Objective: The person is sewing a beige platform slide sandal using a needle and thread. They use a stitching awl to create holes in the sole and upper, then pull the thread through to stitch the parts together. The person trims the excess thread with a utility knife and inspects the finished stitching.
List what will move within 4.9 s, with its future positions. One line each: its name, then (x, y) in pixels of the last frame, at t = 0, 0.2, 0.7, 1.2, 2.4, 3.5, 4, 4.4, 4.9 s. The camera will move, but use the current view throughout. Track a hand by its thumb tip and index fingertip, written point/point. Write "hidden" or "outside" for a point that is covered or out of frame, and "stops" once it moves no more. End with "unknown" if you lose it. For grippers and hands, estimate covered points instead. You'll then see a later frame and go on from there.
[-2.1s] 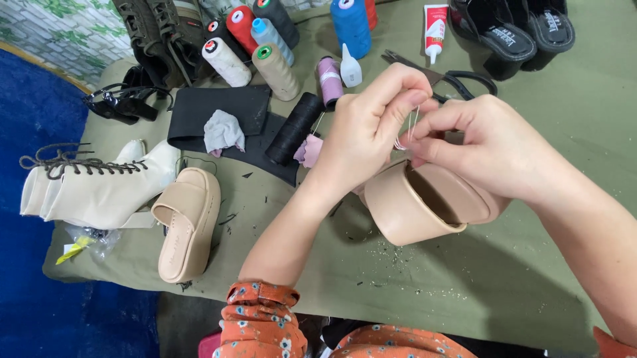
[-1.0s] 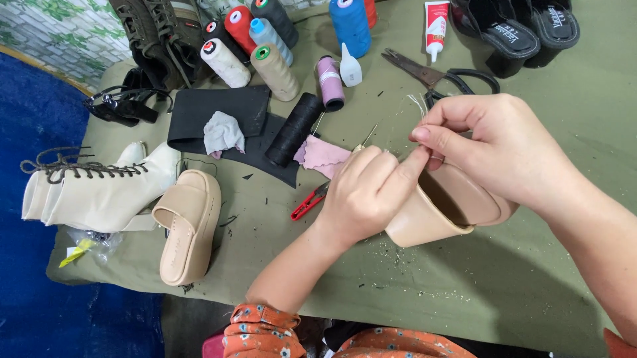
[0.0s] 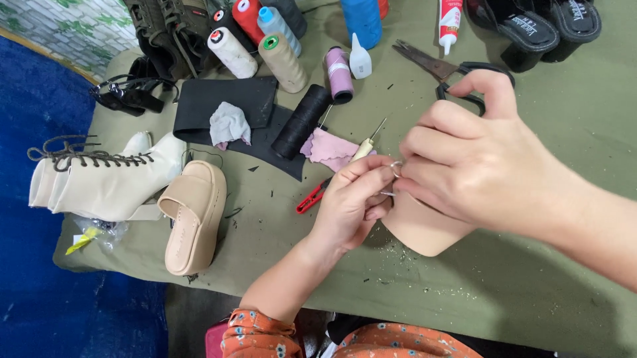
beige platform slide sandal: (428, 214) (423, 187) (423, 178) (396, 199) (393, 212) (456, 196) (446, 202) (439, 187) (401, 199)
length of white thread: (393, 177) (380, 176) (397, 192) (361, 220) (366, 241) (417, 156) (464, 180) (440, 164) (398, 171)
left hand: (390, 170)/(397, 167) (376, 166)/(382, 164) (348, 192)/(355, 191) (314, 215)/(320, 217) (322, 238)/(321, 241) (439, 229)/(420, 170) (442, 218)/(454, 190) (404, 185)/(424, 185) (377, 190)/(379, 194)
right hand: (389, 163)/(424, 168) (385, 155)/(409, 173) (431, 201)/(453, 208) (413, 244)/(421, 246) (418, 268)/(425, 272) (486, 195)/(501, 138) (475, 219)/(506, 185) (418, 238)/(472, 158) (379, 246)/(425, 183)

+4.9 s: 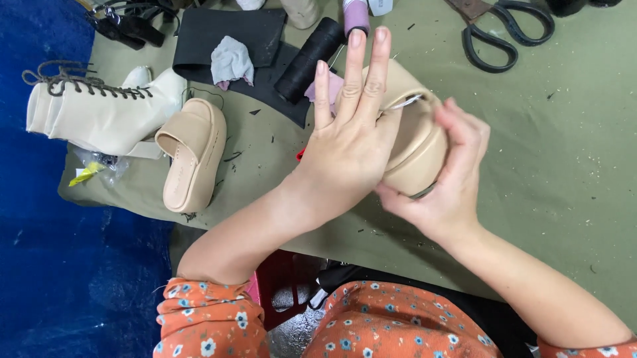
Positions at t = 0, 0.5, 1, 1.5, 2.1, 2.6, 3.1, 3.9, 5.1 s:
beige platform slide sandal: (406, 134) (386, 157) (386, 154) (388, 149) (386, 156) (386, 155) (383, 141) (390, 141) (489, 83)
red thread snips: (301, 154) (301, 154) (301, 154) (301, 154) (301, 154) (301, 154) (301, 154) (326, 137) (333, 151)
length of white thread: (406, 102) (386, 134) (384, 148) (384, 139) (386, 140) (387, 140) (370, 168) (365, 168) hidden
left hand: (380, 123)/(382, 130) (380, 121)/(374, 144) (361, 150)/(367, 167) (368, 151)/(370, 159) (380, 125)/(372, 150) (367, 139)/(367, 154) (237, 323)/(263, 320) (323, 147)/(314, 124) (323, 163)/(326, 158)
right hand: (376, 186)/(435, 116) (353, 209)/(405, 154) (350, 214)/(399, 164) (361, 207)/(420, 156) (359, 207)/(420, 159) (358, 209)/(422, 161) (365, 195)/(440, 141) (374, 199)/(455, 144) (580, 68)/(570, 79)

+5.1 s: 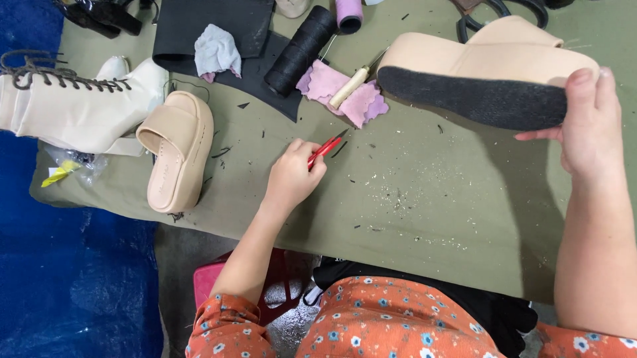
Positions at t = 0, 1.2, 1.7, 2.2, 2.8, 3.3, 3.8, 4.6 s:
beige platform slide sandal: (488, 78) (510, 35) (533, 64) (560, 97) (543, 115) (540, 136) (534, 124) (505, 129)
stitching awl with wooden handle: (351, 87) (351, 87) (351, 87) (357, 79) (361, 129) (382, 189) (384, 186) (370, 184)
left hand: (316, 160)/(319, 155) (440, 81)/(469, 6) (442, 158)/(441, 112) (344, 96)/(337, 74) (360, 137)/(353, 121) (386, 195)/(373, 179) (387, 193)/(368, 182) (373, 190)/(362, 174)
right hand: (582, 63)/(568, 74) outside/(593, 38) unknown

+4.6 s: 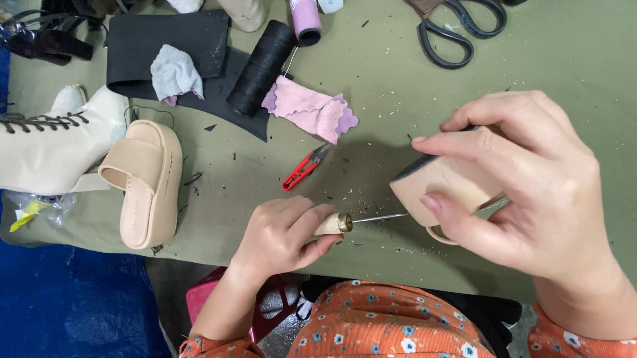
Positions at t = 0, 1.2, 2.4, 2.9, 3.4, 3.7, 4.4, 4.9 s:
beige platform slide sandal: (453, 184) (501, 165) (530, 157) (542, 177) (550, 189) (579, 204) (602, 200) (596, 200)
stitching awl with wooden handle: (335, 224) (360, 219) (387, 211) (402, 233) (405, 236) (428, 242) (448, 218) (443, 215)
left hand: (338, 232)/(327, 213) (361, 226)/(353, 206) (385, 227)/(382, 212) (403, 248)/(397, 214) (404, 254)/(394, 224) (428, 259)/(407, 223) (444, 226)/(407, 225) (435, 226)/(396, 225)
right hand: (435, 180)/(425, 147) (500, 149)/(486, 102) (530, 135)/(516, 100) (550, 129)/(558, 136) (525, 181)/(530, 157) (561, 174)/(569, 176) (602, 134)/(620, 171) (586, 129)/(610, 170)

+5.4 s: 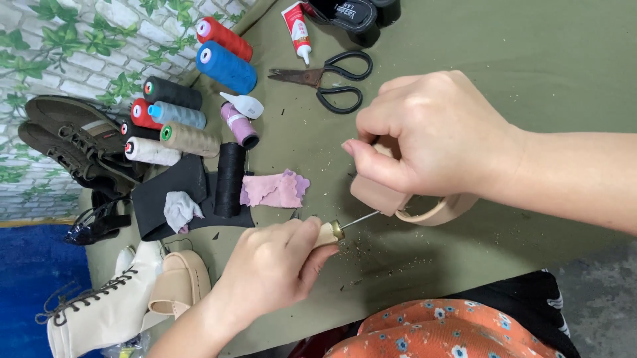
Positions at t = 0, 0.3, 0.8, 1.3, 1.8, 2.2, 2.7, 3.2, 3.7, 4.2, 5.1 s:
beige platform slide sandal: (403, 184) (403, 184) (399, 185) (402, 188) (408, 188) (408, 187) (411, 188) (417, 189) (416, 190) (417, 192) (399, 200)
stitching awl with wooden handle: (327, 233) (326, 233) (330, 234) (333, 234) (339, 233) (340, 233) (344, 231) (349, 235) (354, 232) (357, 233) (343, 230)
left hand: (330, 245)/(307, 239) (330, 241)/(297, 250) (333, 243)/(309, 255) (335, 246)/(305, 253) (340, 247)/(314, 248) (342, 245)/(314, 252) (345, 243)/(317, 250) (351, 250)/(330, 247) (356, 246)/(337, 239) (359, 240)/(326, 254) (351, 228)/(342, 249)
right hand: (357, 141)/(398, 154) (355, 146)/(398, 159) (353, 145)/(397, 156) (357, 148)/(401, 160) (363, 146)/(408, 161) (364, 143)/(409, 159) (365, 146)/(413, 162) (368, 144)/(416, 162) (370, 147)/(418, 164) (375, 153)/(424, 167) (359, 162)/(399, 174)

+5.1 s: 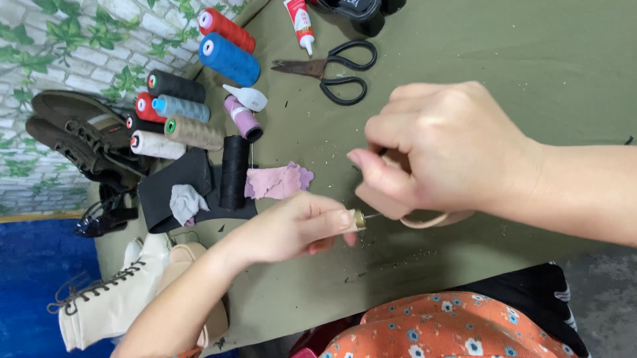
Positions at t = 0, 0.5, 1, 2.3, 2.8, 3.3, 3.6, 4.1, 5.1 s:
beige platform slide sandal: (403, 191) (403, 188) (417, 183) (408, 220) (407, 215) (405, 196) (389, 190) (400, 222) (444, 262)
stitching awl with wooden handle: (346, 222) (345, 212) (360, 235) (349, 267) (354, 259) (353, 248) (346, 240) (341, 261) (350, 291)
left hand: (354, 219)/(346, 241) (355, 230)/(316, 221) (363, 247)/(326, 256) (352, 280)/(326, 279) (357, 271)/(331, 269) (358, 260)/(327, 262) (355, 254)/(321, 254) (352, 277)/(314, 267) (354, 301)/(316, 306)
right hand: (363, 152)/(404, 165) (373, 136)/(409, 157) (397, 154)/(426, 158) (444, 252)/(441, 245) (437, 250)/(447, 240) (424, 234)/(436, 220) (409, 221)/(421, 207) (425, 234)/(443, 230) (473, 273)/(504, 256)

